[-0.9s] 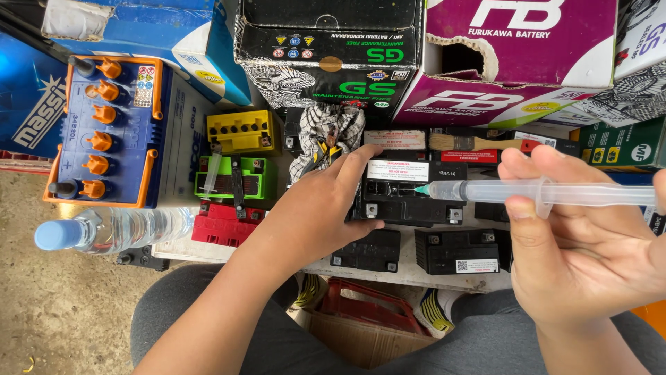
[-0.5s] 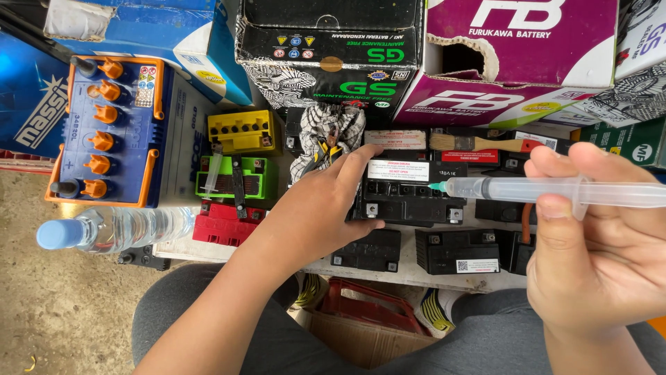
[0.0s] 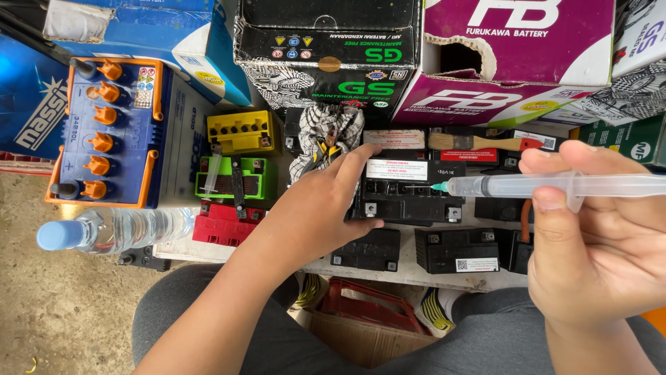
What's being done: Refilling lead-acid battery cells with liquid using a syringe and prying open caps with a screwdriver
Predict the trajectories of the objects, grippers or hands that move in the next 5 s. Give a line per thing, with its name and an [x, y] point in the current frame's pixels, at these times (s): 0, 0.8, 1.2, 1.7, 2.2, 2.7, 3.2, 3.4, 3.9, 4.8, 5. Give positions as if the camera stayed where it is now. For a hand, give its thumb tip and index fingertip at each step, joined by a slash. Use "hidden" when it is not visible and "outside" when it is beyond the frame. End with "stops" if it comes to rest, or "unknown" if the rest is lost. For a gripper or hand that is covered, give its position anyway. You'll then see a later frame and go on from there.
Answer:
clear plastic syringe with green needle hub: [552, 185] [523, 191] [515, 192] [511, 190] [503, 189] [498, 188] [492, 187] [490, 185] [485, 184] [546, 151] [555, 124]
right hand: [549, 183]/[579, 153] [524, 192]/[645, 168] [514, 196]/[619, 174] [512, 195]/[603, 170] [505, 198]/[585, 171] [500, 196]/[570, 171] [503, 191]/[560, 167] [501, 191]/[556, 169] [493, 188]/[534, 170] [578, 155]/[625, 112] [622, 115]/[607, 73]

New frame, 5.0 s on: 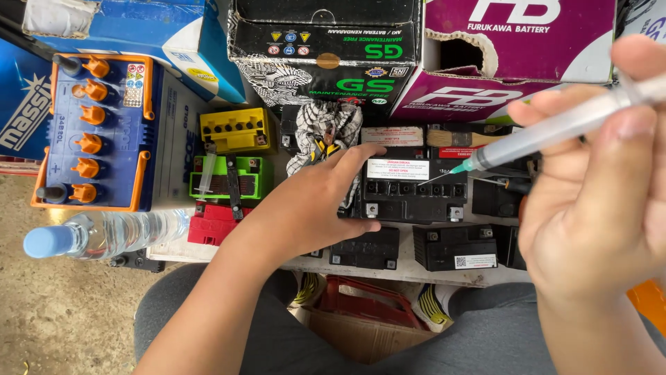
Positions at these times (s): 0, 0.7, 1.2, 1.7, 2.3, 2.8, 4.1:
clear plastic syringe with green needle hub: [562, 125] [478, 73] [460, 77] [454, 78] [453, 79] [447, 80] [444, 83]
left hand: [374, 230]/[381, 151] [414, 117]/[433, 103] [426, 129]/[433, 76] [423, 133]/[430, 85] [422, 136]/[435, 92] [428, 132]/[451, 123] [426, 135]/[450, 122]
right hand: [632, 117]/[616, 73] [524, 17]/[513, 17] [497, 21]/[484, 15] [489, 25]/[475, 12] [485, 28]/[472, 13] [470, 28]/[466, 12] [467, 22]/outside

